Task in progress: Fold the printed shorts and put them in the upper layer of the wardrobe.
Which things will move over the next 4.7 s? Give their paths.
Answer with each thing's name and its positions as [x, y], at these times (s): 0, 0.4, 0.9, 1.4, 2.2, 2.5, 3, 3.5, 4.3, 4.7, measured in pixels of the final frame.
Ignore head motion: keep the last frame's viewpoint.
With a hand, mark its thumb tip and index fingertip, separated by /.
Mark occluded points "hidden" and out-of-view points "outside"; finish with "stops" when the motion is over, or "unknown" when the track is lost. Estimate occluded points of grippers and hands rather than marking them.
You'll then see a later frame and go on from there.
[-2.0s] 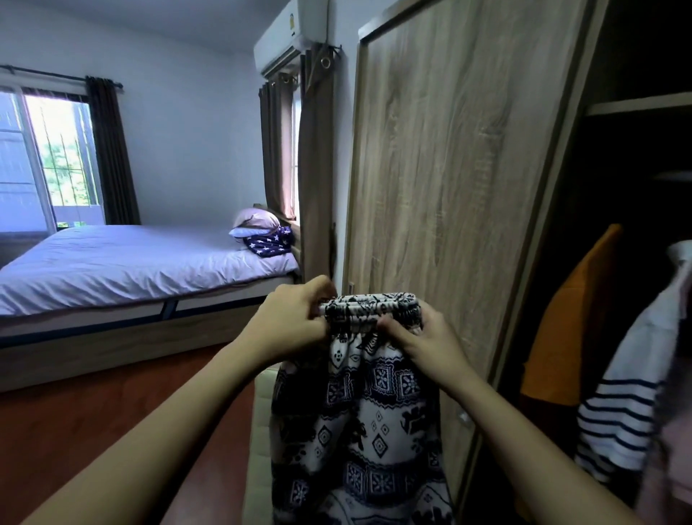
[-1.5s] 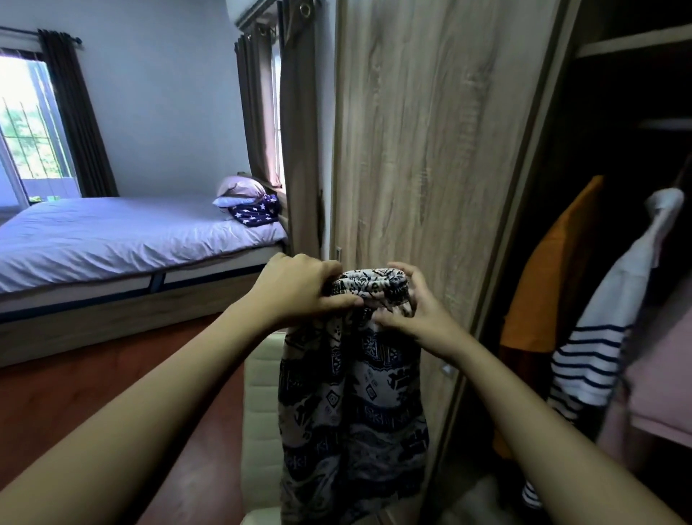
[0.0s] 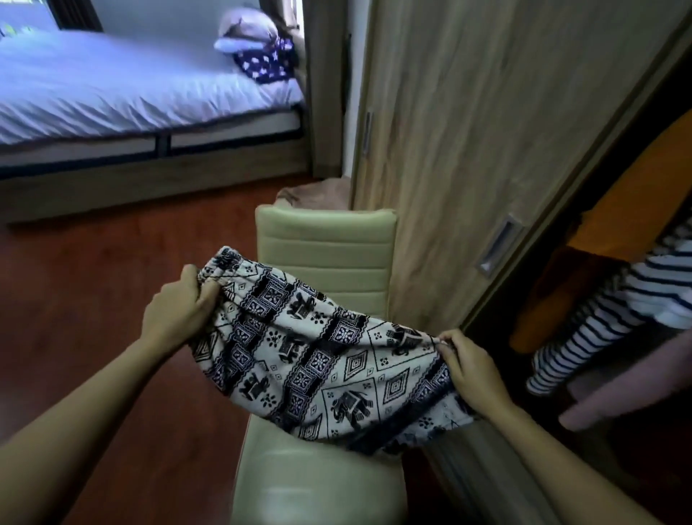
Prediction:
black-and-white elephant print shorts: [324, 363] [301, 408] [318, 418] [326, 417] [312, 421] [307, 434] [312, 436] [310, 436] [309, 439] [315, 428]
left hand: [214, 284]/[197, 290] [231, 369]/[217, 380] [294, 388]/[278, 381] [318, 398]/[309, 386] [305, 423]/[305, 415] [305, 471]/[310, 451] [263, 411]/[256, 424] [264, 443]/[257, 458] [274, 441]/[248, 435] [280, 424]/[268, 422]
right hand: [435, 343]/[433, 344] [369, 376]/[368, 378] [343, 424]/[355, 405] [335, 441]/[356, 406] [354, 421]/[335, 444] [334, 431]/[344, 433] [356, 424]/[359, 424] [346, 445]/[365, 444] [334, 454]/[357, 445] [344, 435]/[364, 416]

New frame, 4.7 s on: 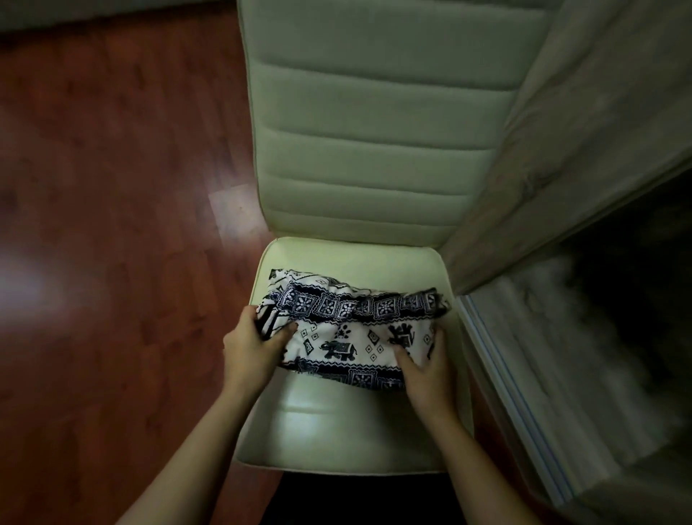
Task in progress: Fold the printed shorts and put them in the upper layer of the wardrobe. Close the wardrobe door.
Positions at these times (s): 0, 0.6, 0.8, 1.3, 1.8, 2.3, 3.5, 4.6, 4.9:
wooden sliding wardrobe door: [589, 124] [589, 124] [589, 124] [589, 124] [589, 124] [589, 124] [589, 124] outside outside

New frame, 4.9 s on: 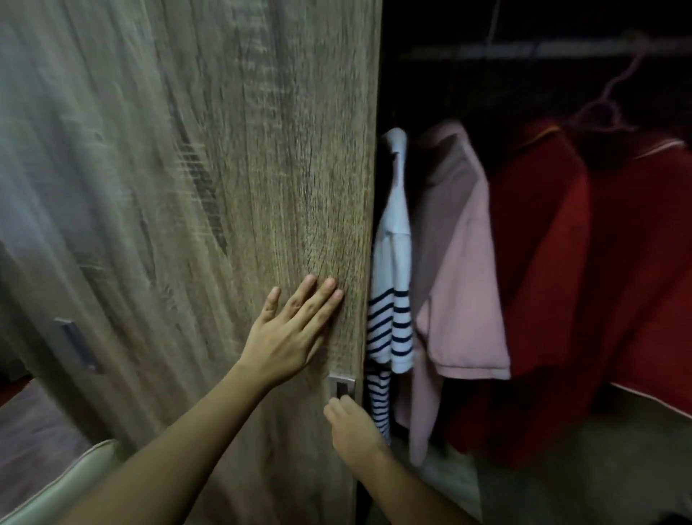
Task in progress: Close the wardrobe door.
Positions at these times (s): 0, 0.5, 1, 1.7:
wooden sliding wardrobe door: [195, 233] [396, 215] [531, 226] [630, 244]
left hand: [325, 323]/[339, 285] [490, 351]/[521, 312] [608, 372]/[663, 334] [683, 386]/outside
right hand: [331, 436]/[316, 414] [457, 465]/[439, 433] [553, 481]/[535, 443] [625, 490]/[600, 452]

